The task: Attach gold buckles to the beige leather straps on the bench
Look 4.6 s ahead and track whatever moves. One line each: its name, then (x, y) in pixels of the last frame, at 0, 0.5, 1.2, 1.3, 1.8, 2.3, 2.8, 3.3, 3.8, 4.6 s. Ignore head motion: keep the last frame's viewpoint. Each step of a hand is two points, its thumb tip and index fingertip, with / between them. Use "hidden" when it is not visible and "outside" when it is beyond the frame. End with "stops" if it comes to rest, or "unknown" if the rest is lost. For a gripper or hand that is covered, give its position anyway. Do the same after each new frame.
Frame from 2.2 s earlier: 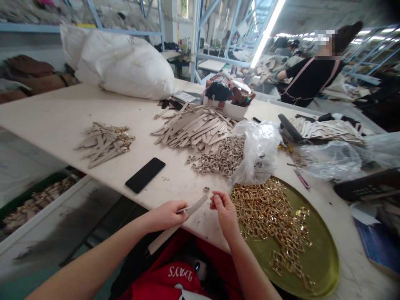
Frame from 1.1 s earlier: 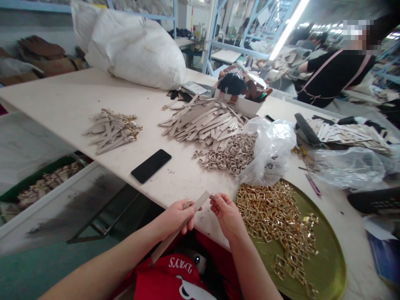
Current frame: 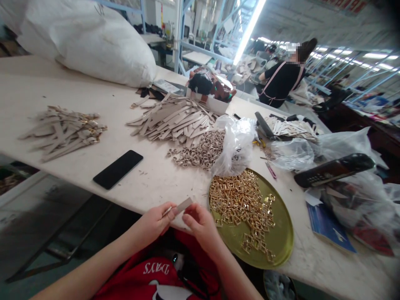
beige leather strap: (179, 209) (183, 210) (177, 215) (179, 217) (179, 215) (179, 218) (179, 224) (179, 200) (176, 195) (170, 198)
gold buckle: hidden (214, 197) (194, 205) (192, 206) (181, 212) (176, 219) (174, 224) (175, 204) hidden hidden
small beige leather loop: hidden hidden hidden hidden hidden hidden hidden hidden (203, 165) (180, 194)
left hand: (179, 210)/(180, 215) (184, 209)/(181, 220) (178, 217)/(176, 228) (178, 219)/(176, 231) (180, 219)/(179, 224) (180, 223)/(176, 229) (181, 228)/(173, 234) (178, 199)/(177, 204) (177, 194)/(174, 199) (173, 197)/(170, 202)
right hand: (185, 214)/(184, 211) (212, 199)/(213, 202) (196, 208)/(197, 199) (195, 207)/(197, 200) (183, 215)/(183, 212) (183, 219)/(181, 221) (182, 226)/(183, 229) (197, 173)/(196, 173) (202, 168)/(201, 168) (185, 193)/(182, 191)

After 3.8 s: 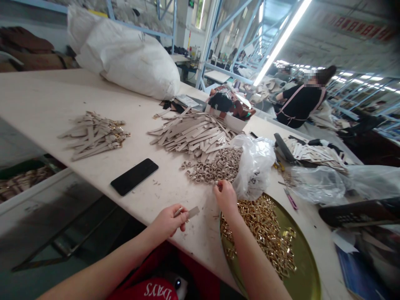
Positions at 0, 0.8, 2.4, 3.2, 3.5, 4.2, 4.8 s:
beige leather strap: (189, 214) (185, 216) (187, 233) (187, 235) (185, 247) (180, 255) (181, 244)
gold buckle: hidden hidden (187, 233) (202, 232) hidden hidden (191, 245)
small beige leather loop: (219, 183) (196, 215) (191, 236) hidden hidden hidden hidden
left hand: (191, 214)/(187, 218) (188, 217)/(183, 221) (183, 238)/(186, 229) (189, 246)/(185, 242) (187, 256)/(185, 251) (186, 270)/(187, 261) (185, 249)/(179, 262)
right hand: (217, 187)/(217, 186) (201, 215)/(197, 212) (202, 230)/(190, 237) (195, 233)/(199, 231) (194, 241)/(192, 241) (189, 269)/(183, 271) (191, 246)/(190, 248)

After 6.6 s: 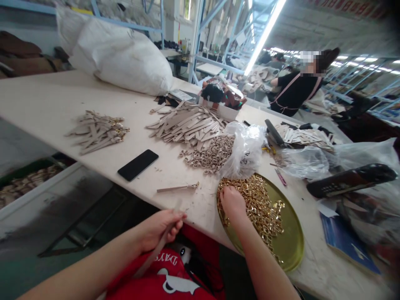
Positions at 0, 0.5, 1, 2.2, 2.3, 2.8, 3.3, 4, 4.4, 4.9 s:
beige leather strap: (162, 242) (166, 235) (169, 197) (183, 203) (183, 204) (185, 207) (191, 199) (190, 209) (188, 200) (188, 205)
gold buckle: hidden hidden hidden hidden hidden hidden hidden hidden (196, 208) (195, 199)
small beige leather loop: hidden hidden (206, 175) (198, 195) (198, 196) (189, 205) hidden hidden hidden hidden
left hand: (185, 216)/(184, 218) (185, 218)/(192, 214) (177, 185)/(183, 192) (179, 208)/(185, 205) (179, 210)/(185, 208) (188, 208)/(181, 219) (189, 201)/(193, 199) (191, 212)/(190, 220) (194, 206)/(193, 209) (188, 207)/(184, 218)
right hand: (224, 191)/(225, 193) (209, 178)/(209, 175) (205, 177)/(205, 176) (201, 197)/(199, 193) (200, 197)/(198, 193) (189, 205)/(189, 202) (194, 204)/(200, 189) (226, 195)/(225, 196) (191, 210)/(194, 208) (199, 198)/(198, 194)

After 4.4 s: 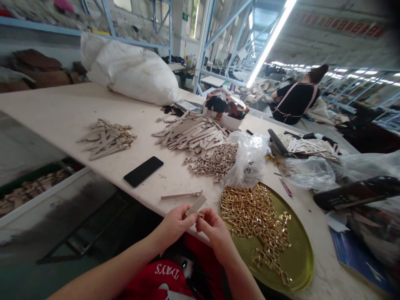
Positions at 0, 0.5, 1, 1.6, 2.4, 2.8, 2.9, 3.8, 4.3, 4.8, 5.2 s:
beige leather strap: (193, 208) (193, 215) (195, 213) (195, 219) (196, 222) (197, 225) (198, 224) (192, 200) (190, 213) (188, 214) (194, 209)
gold buckle: (201, 216) (200, 207) (190, 214) (190, 222) (191, 223) (191, 218) (192, 216) hidden hidden hidden (190, 207)
small beige leather loop: hidden hidden hidden hidden hidden hidden hidden (213, 183) (197, 208) (193, 212) hidden
left hand: (200, 214)/(198, 218) (193, 215)/(189, 226) (192, 218)/(193, 221) (194, 224)/(190, 233) (194, 227)/(189, 234) (194, 223)/(188, 231) (194, 220)/(189, 227) (192, 199)/(190, 206) (191, 214)/(187, 223) (189, 217)/(191, 219) (189, 210)/(190, 206)
right hand: (197, 218)/(199, 216) (204, 206)/(203, 202) (193, 215)/(192, 213) (199, 220)/(196, 221) (196, 227)/(196, 226) (197, 226)/(197, 228) (198, 224)/(197, 225) (211, 185)/(210, 185) (196, 211)/(199, 210) (194, 213)/(196, 214) (199, 206)/(194, 211)

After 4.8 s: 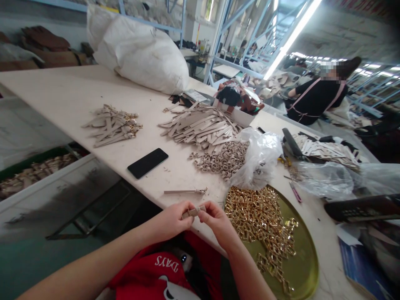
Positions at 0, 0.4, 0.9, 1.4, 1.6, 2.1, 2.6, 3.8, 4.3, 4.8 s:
beige leather strap: (192, 212) (198, 208) (197, 219) (194, 226) (192, 227) (194, 206) (177, 196) hidden hidden hidden
gold buckle: hidden (195, 206) (198, 216) (206, 228) (206, 228) (206, 205) hidden hidden hidden hidden
left hand: (193, 217)/(195, 218) (193, 209)/(195, 204) (198, 217)/(190, 216) (197, 234)/(196, 228) (195, 229)/(194, 230) (194, 206)/(199, 190) (186, 174)/(186, 170) (127, 134)/(127, 128) (204, 126)/(208, 125) (195, 141)/(197, 136)
right hand: (199, 213)/(201, 214) (205, 207)/(199, 210) (200, 218)/(199, 221) (199, 226)/(197, 224) (198, 225)/(196, 226) (199, 197)/(195, 189) (192, 190)/(193, 183) (191, 190)/(193, 180) unknown

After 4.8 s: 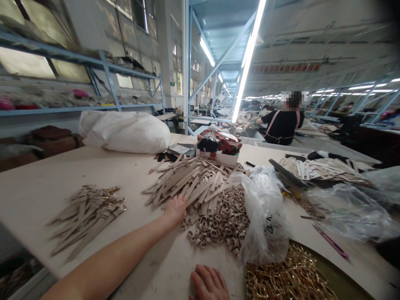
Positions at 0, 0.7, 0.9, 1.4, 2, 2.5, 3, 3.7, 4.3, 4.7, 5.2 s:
bunch of beige leather straps: hidden (184, 181) (174, 196) (162, 234) (157, 271) outside outside outside outside stops
beige leather strap: hidden hidden (134, 274) (134, 274) (135, 291) outside outside outside outside outside outside
left hand: (185, 207)/(187, 198) (185, 195)/(184, 192) (178, 219)/(175, 211) (167, 244)/(168, 242) (157, 296)/(157, 293) outside outside outside outside outside outside
right hand: (188, 293)/(190, 274) (192, 295)/(190, 279) (197, 299)/(191, 283) outside/(193, 292) outside/(192, 290) (207, 256)/(202, 249) outside/(205, 294) outside outside outside outside

